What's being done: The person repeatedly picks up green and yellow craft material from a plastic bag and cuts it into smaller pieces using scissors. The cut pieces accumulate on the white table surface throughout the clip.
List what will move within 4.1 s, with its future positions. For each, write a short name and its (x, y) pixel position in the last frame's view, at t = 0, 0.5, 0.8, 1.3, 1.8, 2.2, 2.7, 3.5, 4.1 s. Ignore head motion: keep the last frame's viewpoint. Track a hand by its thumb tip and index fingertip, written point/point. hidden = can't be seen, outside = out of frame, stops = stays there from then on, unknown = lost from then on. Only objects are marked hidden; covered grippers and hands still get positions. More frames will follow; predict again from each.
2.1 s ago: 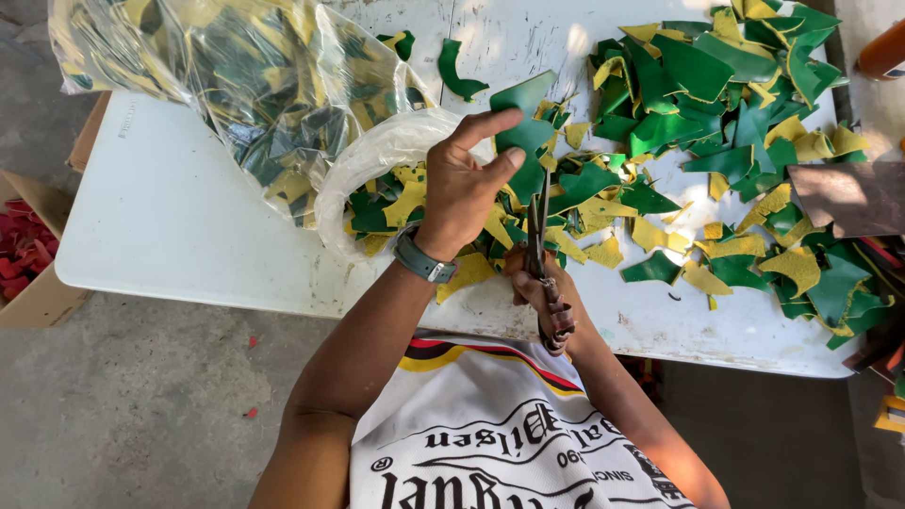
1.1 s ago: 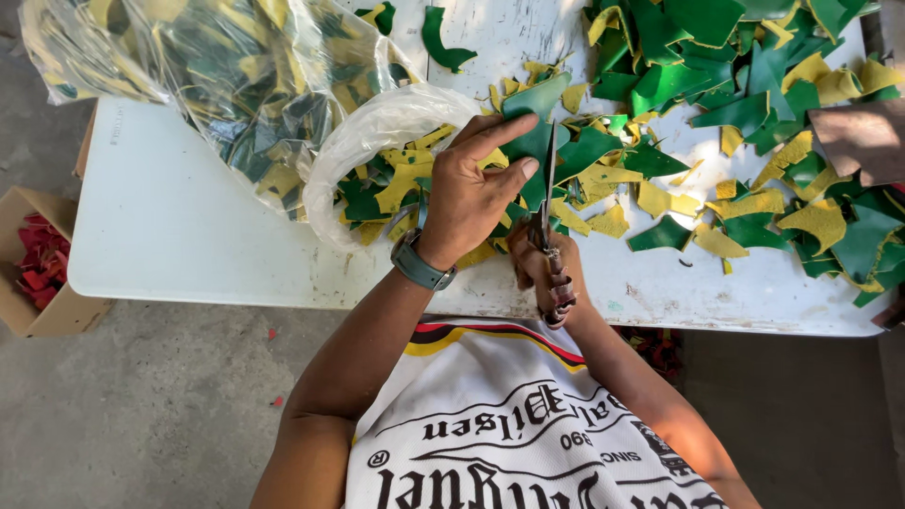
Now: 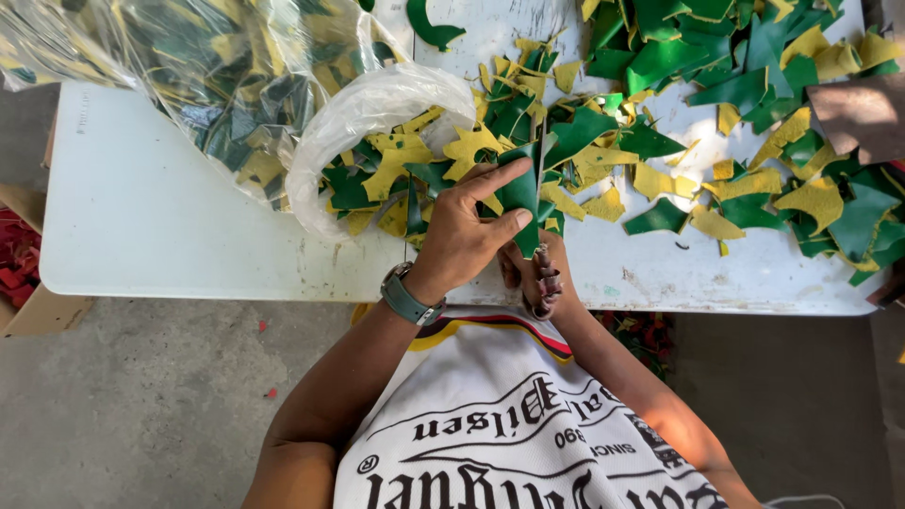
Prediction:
large dark scissors with wrapped handles: (539, 215) (579, 214) (723, 221) (707, 216) (717, 226) (705, 218) (664, 203) (600, 164) (534, 218)
notched green scrap: (520, 195) (513, 203) (539, 91) outside hidden hidden hidden hidden hidden
tapered green scrap: hidden hidden (517, 207) (517, 207) (517, 207) (499, 185) (472, 151) (503, 157) (486, 90)
left hand: (527, 217)/(528, 165) (516, 219)/(507, 158) (540, 86)/(531, 63) outside (499, 123)/(494, 114) (538, 214)/(537, 212) (463, 125)/(461, 127) (499, 140)/(497, 105) (492, 123)/(480, 14)
right hand: (509, 241)/(508, 255) (556, 233)/(558, 247) (683, 229)/(669, 243) (673, 232)/(661, 247) (679, 237)/(665, 249) (671, 230)/(660, 242) (602, 229)/(616, 212) (525, 205)/(545, 196) (520, 253)/(511, 250)

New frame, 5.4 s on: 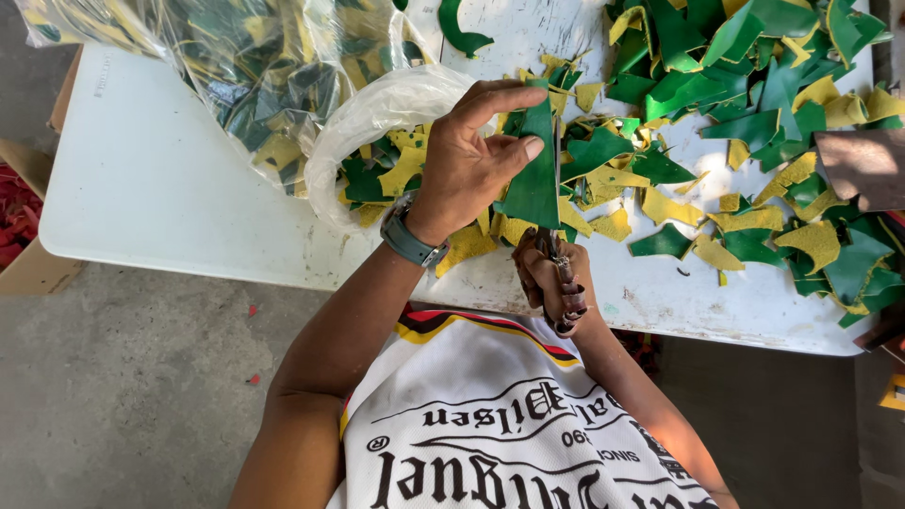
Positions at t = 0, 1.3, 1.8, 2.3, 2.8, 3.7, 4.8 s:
large dark scissors with wrapped handles: (553, 233) (713, 249) (709, 252) (706, 245) (705, 250) (705, 242) (697, 241)
tapered green scrap: (534, 163) outside hidden hidden hidden hidden hidden
left hand: (537, 143)/(542, 97) outside (550, 127)/(558, 95) (581, 101)/(592, 65) (666, 86)/(655, 61) (443, 251)/(439, 233) (461, 201)/(462, 147)
right hand: (530, 252)/(522, 265) (675, 254)/(664, 269) (673, 256)/(666, 271) (668, 252)/(660, 266) (671, 255)/(660, 268) (666, 251)/(662, 261) (662, 252)/(659, 262)

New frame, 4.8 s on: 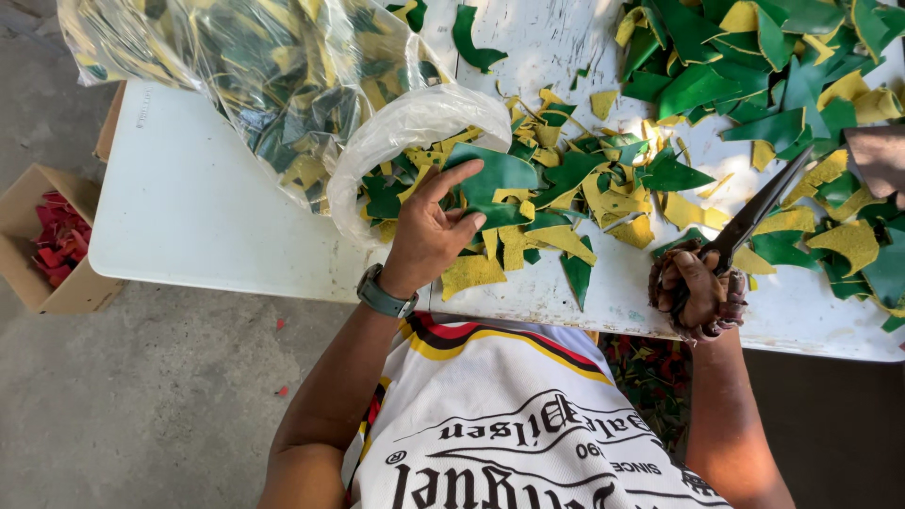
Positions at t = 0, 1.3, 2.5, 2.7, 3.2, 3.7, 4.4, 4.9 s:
large dark scissors with wrapped handles: (724, 246) (603, 158) (721, 209) (725, 213) (712, 229) (577, 204) (596, 164) (611, 172)
long green strip with yellow back: (568, 175) (568, 175) (568, 175) (568, 175) (522, 180) (536, 172) (576, 241) (580, 234)
rounded lobed green scrap: (495, 181) (525, 217) (630, 221) (635, 216) (595, 224) stops
left hand: (480, 215)/(480, 163) (501, 221)/(493, 176) (486, 261)/(480, 247) (533, 252)/(532, 228) (506, 197)/(500, 178) (523, 189)/(514, 166) (530, 236)/(551, 202) (554, 197)/(531, 183)
right hand: (687, 258)/(684, 268) (559, 204)/(571, 201) (657, 233)/(660, 240) (658, 230)/(661, 243) (650, 243)/(662, 252) (519, 247)/(542, 227) (578, 221)/(558, 207) (578, 216)/(572, 215)

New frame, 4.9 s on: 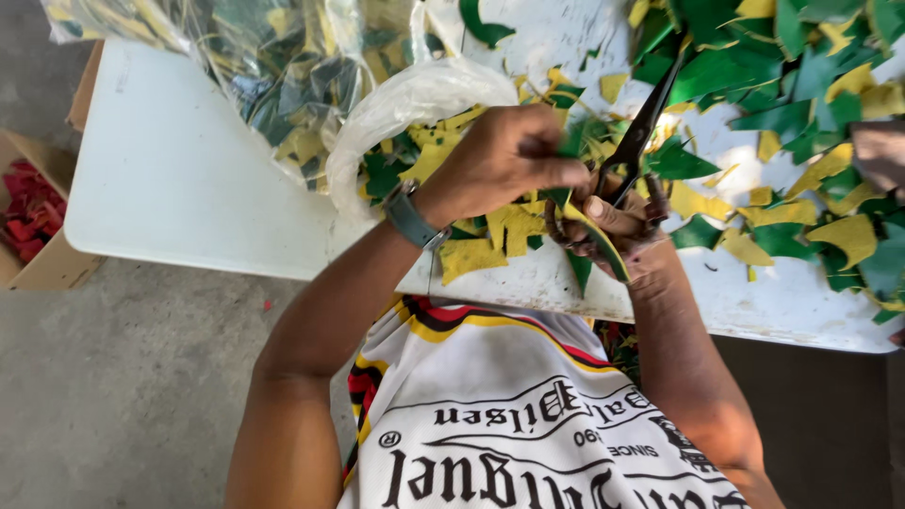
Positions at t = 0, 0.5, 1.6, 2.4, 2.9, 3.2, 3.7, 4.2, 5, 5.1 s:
large dark scissors with wrapped handles: (626, 156) (613, 179) (629, 170) (662, 234) (677, 226) (675, 226) (707, 230) (706, 231) (675, 227) (639, 214)
long green strip with yellow back: (583, 219) (525, 174) (529, 183) (489, 163) (580, 203) (582, 202) outside (480, 26) stops
broad green scrap with pointed corners: hidden hidden hidden hidden hidden hidden hidden hidden (487, 207) (514, 194)
left hand: (574, 179)/(548, 163) (532, 137)/(525, 125) (506, 149)/(503, 137) (457, 158)/(446, 142) (530, 195)/(519, 181) (533, 198)/(525, 182) outside unknown
right hand: (591, 200)/(583, 199) (552, 230)/(566, 207) (569, 215)/(582, 205) (622, 248)/(620, 262) (612, 245)/(613, 240) (609, 241)/(616, 246) (640, 241)/(643, 260) (640, 244)/(646, 261) (610, 246)/(612, 258) (580, 246)/(592, 244)

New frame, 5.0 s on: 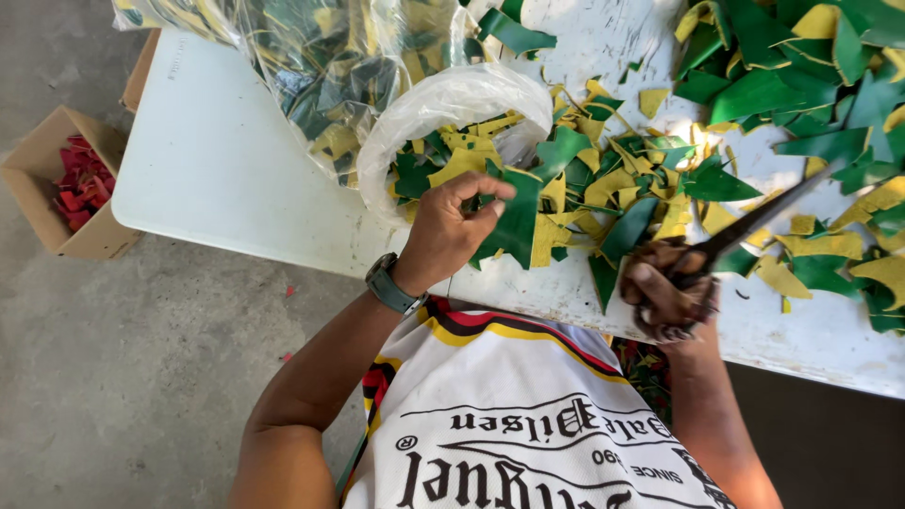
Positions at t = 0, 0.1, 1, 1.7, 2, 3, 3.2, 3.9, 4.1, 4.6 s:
large dark scissors with wrapped handles: (707, 252) (670, 236) (752, 191) (612, 232) (590, 235) (580, 238) (578, 238) (584, 229) stops
broad green scrap with pointed corners: (513, 216) (541, 206) (555, 184) (535, 123) (541, 119) (554, 115) (563, 125) (561, 122) (564, 125) (570, 130)
left hand: (498, 211)/(503, 194) (523, 214)/(528, 180) (547, 213)/(571, 175) (524, 150)/(524, 80) (537, 153)/(543, 105) (570, 154)/(570, 92) (574, 161)/(574, 105) (562, 152)/(580, 97) (566, 151)/(583, 100) (568, 161)/(588, 113)
right hand: (637, 266)/(638, 278) (605, 264)/(618, 262) (688, 207)/(679, 223) (596, 261)/(575, 263) (574, 263)/(559, 262) (557, 262)/(550, 255) (556, 254)/(550, 251) (562, 253)/(555, 245) (562, 254)/(555, 250) (559, 255)/(555, 265)

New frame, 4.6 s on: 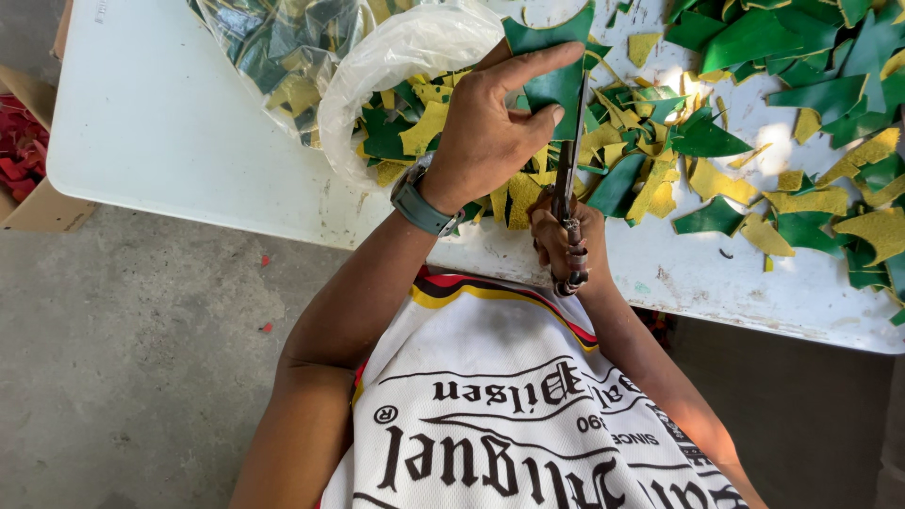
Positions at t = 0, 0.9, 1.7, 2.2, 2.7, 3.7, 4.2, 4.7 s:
large dark scissors with wrapped handles: (566, 187) (572, 197) (757, 243) (756, 243) (752, 227) (686, 180) (654, 251) (695, 220)
broad green scrap with pointed corners: (553, 73) (551, 156) (764, 13) hidden hidden hidden hidden hidden
wavy elongated green scrap: (552, 95) (552, 95) (552, 95) (552, 95) (546, 111) (576, 86) (578, 286) (523, 118)
left hand: (551, 110)/(573, 52) (554, 179)/(571, 127) outside outside (534, 137)/(533, 76) (560, 141)/(574, 80) (570, 287)/(584, 244) (512, 155)/(523, 96)
right hand: (540, 215)/(536, 225) (541, 213)/(538, 236) (714, 245)/(699, 271) (712, 248)/(698, 271) (710, 238)/(708, 250) (626, 207)/(630, 194) (610, 303)/(615, 286) (627, 249)/(641, 268)

